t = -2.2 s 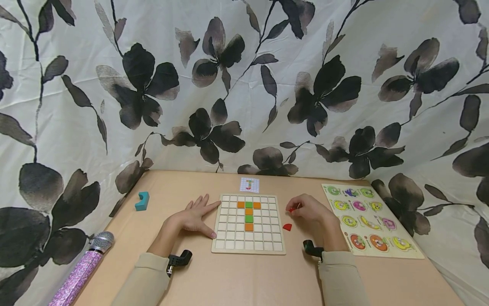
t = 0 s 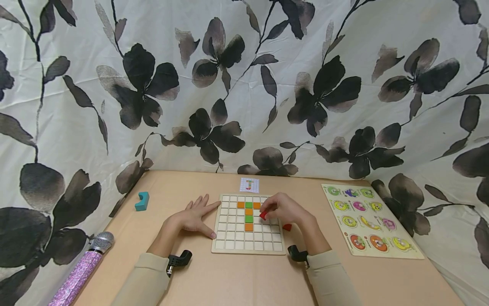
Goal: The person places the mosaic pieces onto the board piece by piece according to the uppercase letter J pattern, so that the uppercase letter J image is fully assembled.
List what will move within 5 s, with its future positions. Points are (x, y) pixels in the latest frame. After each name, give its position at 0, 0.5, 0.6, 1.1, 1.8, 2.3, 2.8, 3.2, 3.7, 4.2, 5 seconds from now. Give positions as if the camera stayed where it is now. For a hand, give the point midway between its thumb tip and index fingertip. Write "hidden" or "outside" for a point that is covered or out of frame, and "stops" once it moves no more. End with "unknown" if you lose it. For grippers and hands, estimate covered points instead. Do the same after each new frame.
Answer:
red quarter-circle mosaic piece: (263, 215) (259, 218) (258, 219) (254, 224) (251, 229) (249, 233) stops
right hand: (261, 217) (257, 220) (256, 221) (252, 226) (249, 233) (247, 236) (246, 237) (247, 238) (246, 239) (246, 239) (255, 218)

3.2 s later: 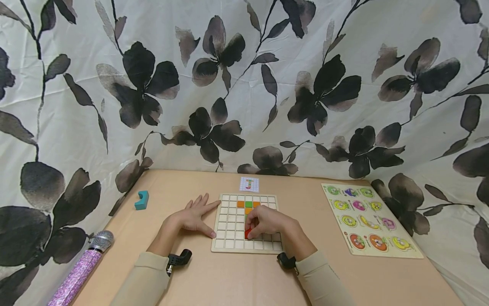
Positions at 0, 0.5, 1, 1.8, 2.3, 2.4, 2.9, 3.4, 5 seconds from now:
red quarter-circle mosaic piece: (287, 227) (287, 227) (287, 227) (287, 227) (287, 227) (287, 227) (287, 227) (287, 226) (287, 217)
right hand: (246, 238) (246, 238) (246, 238) (255, 218) (268, 210) (270, 210) (278, 213) (286, 225) (285, 220)

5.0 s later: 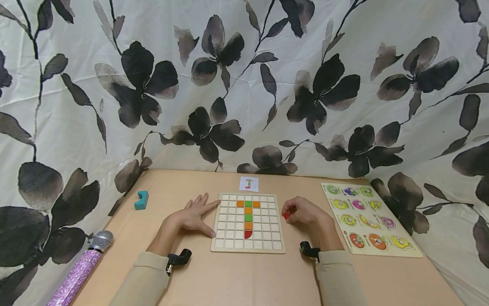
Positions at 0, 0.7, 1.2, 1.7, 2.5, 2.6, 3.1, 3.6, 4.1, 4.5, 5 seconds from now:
red quarter-circle mosaic piece: (287, 216) (286, 212) (284, 208) (275, 205) (269, 205) (267, 206) (257, 211) (252, 213) (246, 219) (244, 223) (241, 230)
right hand: (284, 220) (282, 218) (281, 214) (270, 208) (263, 210) (261, 210) (253, 213) (249, 217) (244, 224) (241, 228) (239, 236)

